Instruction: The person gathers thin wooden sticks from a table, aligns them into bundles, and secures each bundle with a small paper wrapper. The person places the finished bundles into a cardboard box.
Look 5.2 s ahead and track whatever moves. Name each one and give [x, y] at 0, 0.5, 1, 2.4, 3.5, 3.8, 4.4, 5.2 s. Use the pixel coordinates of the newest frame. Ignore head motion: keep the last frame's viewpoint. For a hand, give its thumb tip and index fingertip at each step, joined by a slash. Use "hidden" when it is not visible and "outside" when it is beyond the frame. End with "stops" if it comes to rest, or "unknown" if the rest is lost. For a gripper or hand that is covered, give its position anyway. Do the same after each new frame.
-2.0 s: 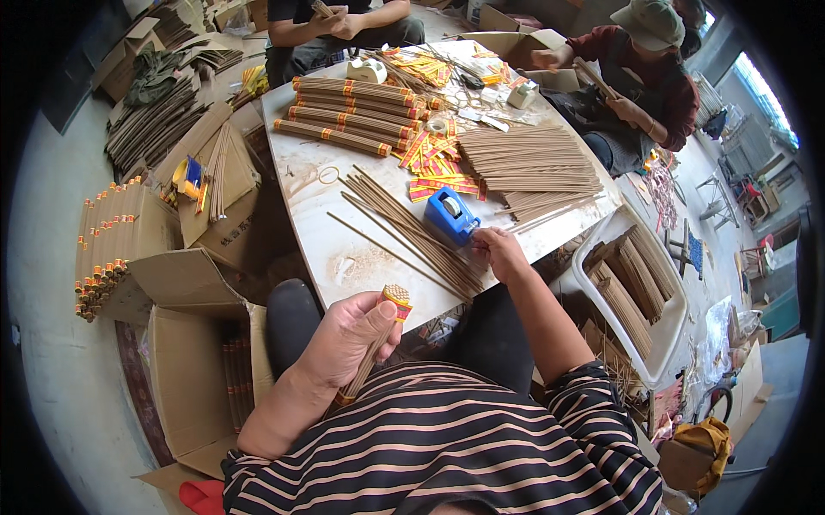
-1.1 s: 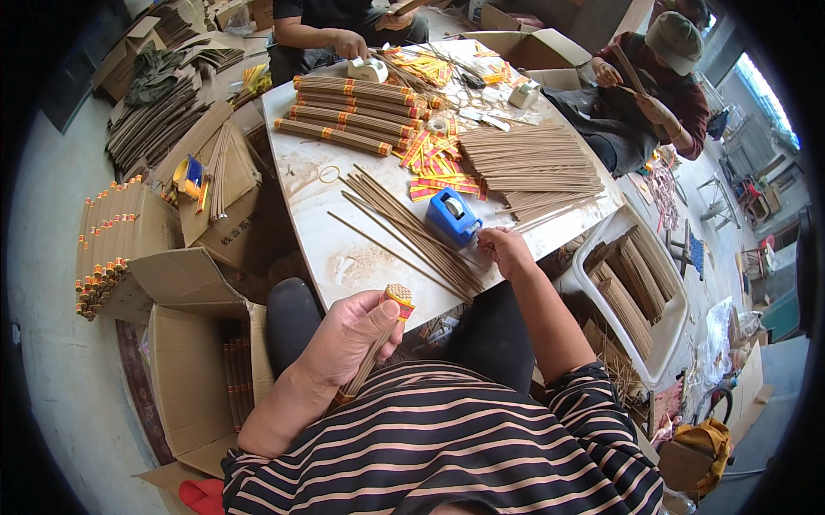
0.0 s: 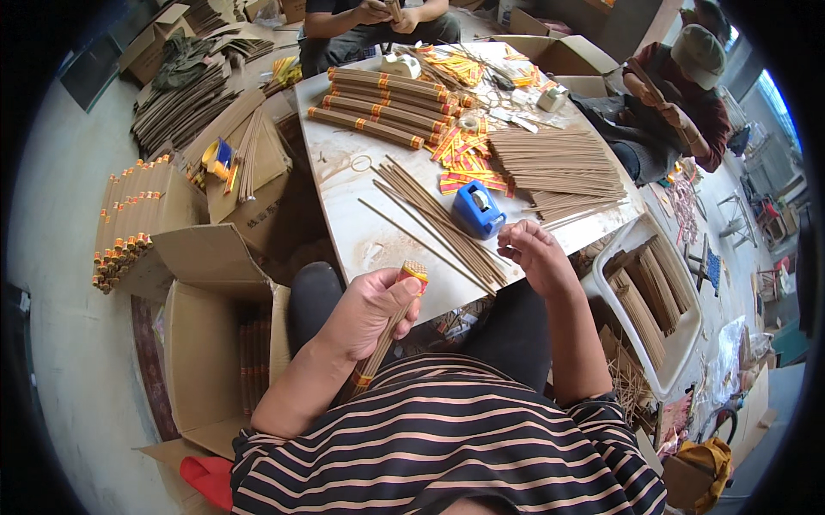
stick bundle with red and yellow wrappers: [389, 327] [389, 328] [392, 325] [394, 339] [320, 244] [348, 229] [244, 248] [290, 373]
left hand: [415, 279]/[422, 291] [431, 294]/[428, 289] [435, 300]/[431, 291] [402, 278]/[436, 301] [252, 169]/[312, 155] [330, 193]/[339, 189] [218, 235]/[248, 239] [289, 363]/[285, 356]
right hand: [514, 232]/[516, 239] [428, 306]/[434, 305] [428, 293]/[437, 294] [428, 317]/[425, 288] [440, 231]/[434, 227] [421, 253]/[417, 237] [313, 340]/[317, 310] [460, 200]/[460, 204]

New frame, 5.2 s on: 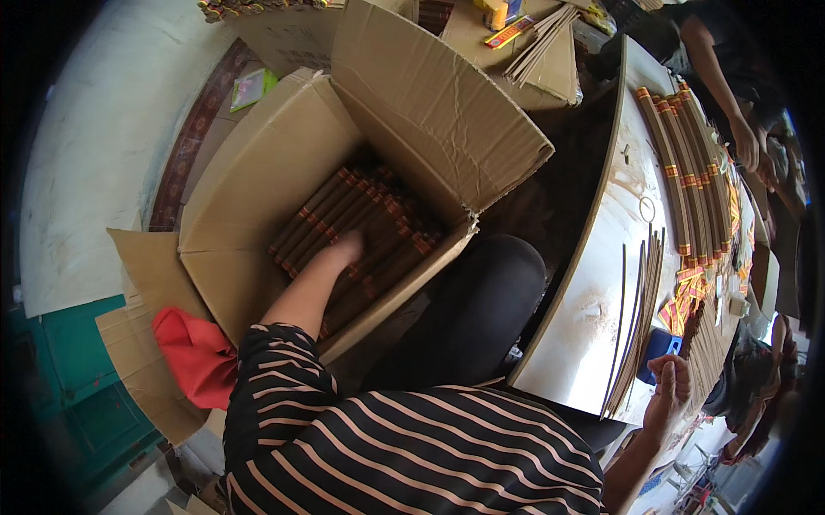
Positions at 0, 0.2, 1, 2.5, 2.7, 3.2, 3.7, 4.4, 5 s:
bunch of unwrapped wooden sticks: hidden hidden [672, 391] [684, 375] [691, 371] [690, 374] [742, 389] [746, 451] [673, 336]
left hand: [359, 249]/[359, 235] [383, 266]/[385, 252] [334, 175]/[334, 165] [628, 411]/[643, 398] [635, 406]/[649, 393] [643, 392]/[654, 382] [638, 400]/[652, 391] [742, 426]/[753, 378] [704, 371]/[730, 318]
right hand: [671, 364]/[664, 359] [671, 367]/[666, 362] [670, 396]/[692, 378] [686, 371]/[689, 365] [685, 370]/[688, 363] [690, 373]/[692, 368] [736, 384]/[745, 383] [746, 442]/[752, 426] [625, 347]/[652, 314]

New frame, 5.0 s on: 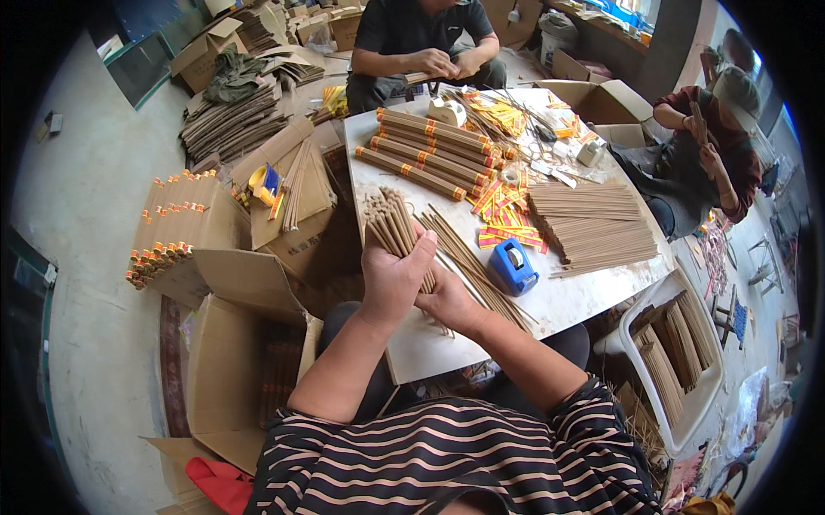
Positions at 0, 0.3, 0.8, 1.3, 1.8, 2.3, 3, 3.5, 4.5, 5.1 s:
bunch of unwrapped wooden sticks: [407, 255] [414, 259] [367, 262] [370, 263] [421, 299] [407, 299] [411, 309] [401, 303] [395, 287] [416, 303]
left hand: [432, 241]/[401, 202] [438, 254]/[423, 217] [389, 241]/[381, 231] [362, 216]/[364, 205] [401, 216]/[399, 232] [391, 222]/[392, 243] [388, 230]/[393, 248] [374, 230]/[377, 257] [345, 219]/[354, 244] [396, 238]/[398, 243]
right hand: [404, 293]/[404, 260] [402, 305]/[402, 288] [385, 304]/[385, 288] [382, 324]/[385, 310] [431, 362]/[430, 354] [426, 361]/[435, 353] [430, 372]/[431, 365] [423, 361]/[430, 342] [546, 371]/[547, 363] [506, 363]/[509, 336]

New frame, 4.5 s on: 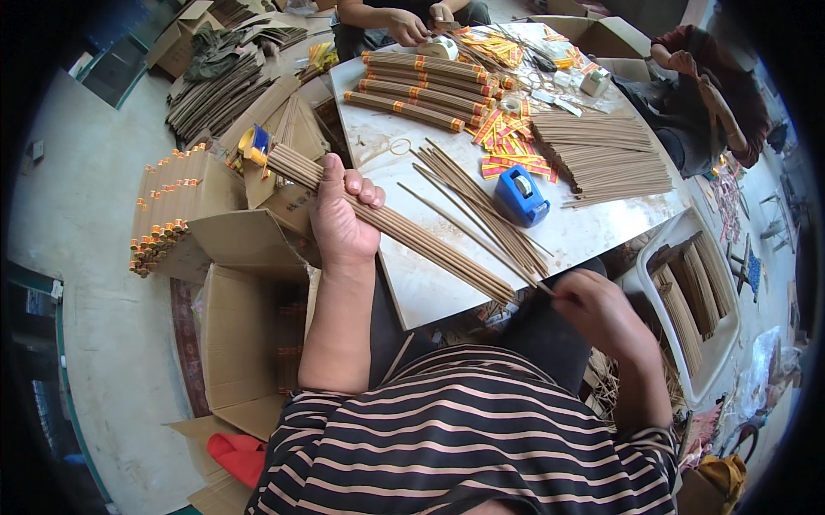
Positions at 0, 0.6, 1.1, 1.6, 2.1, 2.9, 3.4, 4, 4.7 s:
bunch of unwrapped wooden sticks: [389, 223] [413, 236] [403, 253] [398, 233] [400, 245] [369, 244] stops
single thin wooden stick: hidden hidden hidden hidden hidden [480, 192] [468, 185] [372, 227] hidden
left hand: [326, 156]/[340, 181] [382, 166]/[386, 172] [364, 183]/[370, 195] [385, 170]/[383, 181] [375, 169]/[377, 176] [329, 194]/[343, 217] [330, 200]/[353, 219] [331, 202]/[358, 225] [348, 202]/[357, 220]
right hand: [564, 306]/[565, 297] [520, 299]/[520, 269] [421, 323]/[433, 313] [421, 295]/[435, 287] [417, 307]/[430, 302] [511, 228]/[517, 229] [500, 221]/[503, 218] [428, 294]/[415, 270] [421, 298]/[411, 272]

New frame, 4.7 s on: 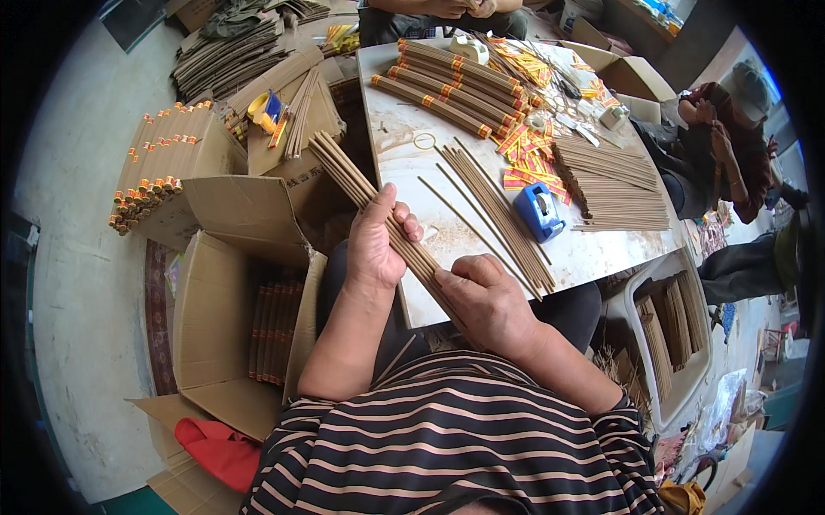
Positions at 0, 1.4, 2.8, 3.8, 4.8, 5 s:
bunch of unwrapped wooden sticks: [400, 238] [404, 228] [403, 237] [397, 232] [479, 202] [462, 194]
single thin wooden stick: [473, 232] [473, 232] [400, 220] hidden hidden hidden
left hand: [384, 185]/[388, 206] [398, 175]/[393, 203] [364, 183]/[393, 204] [394, 167]/[389, 183] [530, 198]/[517, 203] [501, 181]/[491, 188]
right hand: [447, 297]/[443, 269] [437, 302]/[454, 301] [451, 314]/[436, 261] [411, 302]/[425, 296] [447, 261]/[442, 237] [442, 255]/[444, 242]

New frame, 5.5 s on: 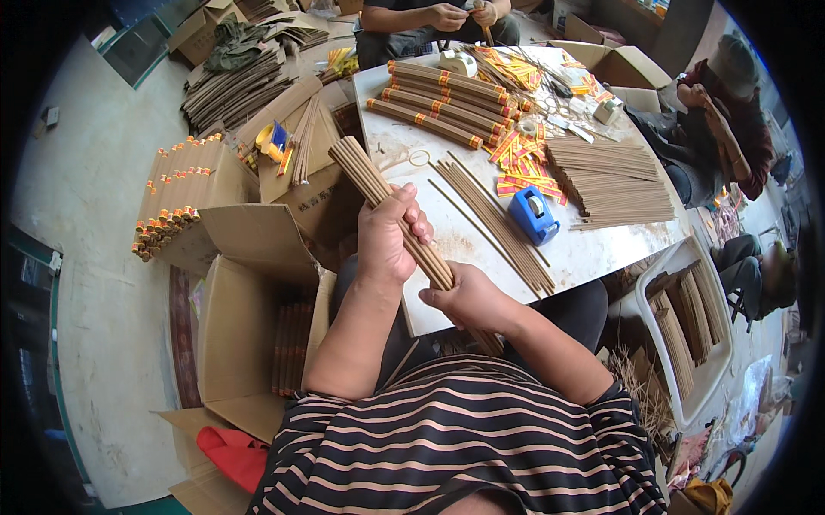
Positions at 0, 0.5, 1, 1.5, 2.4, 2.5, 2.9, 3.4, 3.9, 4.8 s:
bunch of unwrapped wooden sticks: [412, 242] [412, 241] [411, 241] [415, 242] [388, 252] [394, 253] [390, 248] [388, 247] [382, 238] [397, 256]
single thin wooden stick: [481, 233] [481, 233] [481, 233] [481, 233] [465, 219] [427, 201] hidden hidden hidden hidden
left hand: [410, 182]/[402, 195] [407, 179]/[400, 197] [407, 183]/[397, 192] [411, 202]/[409, 219] [355, 201]/[374, 223] [358, 199]/[380, 223] [356, 204]/[382, 225] [384, 206]/[384, 224] [368, 194]/[370, 215] [362, 202]/[379, 224]
right hand: [421, 293]/[437, 293] [425, 300]/[438, 297] [426, 297]/[439, 292] [427, 306]/[444, 306] [494, 257]/[499, 253] [472, 268]/[472, 252] [436, 307]/[417, 275] [418, 305]/[426, 273] [427, 301]/[441, 298] [496, 247]/[499, 243]

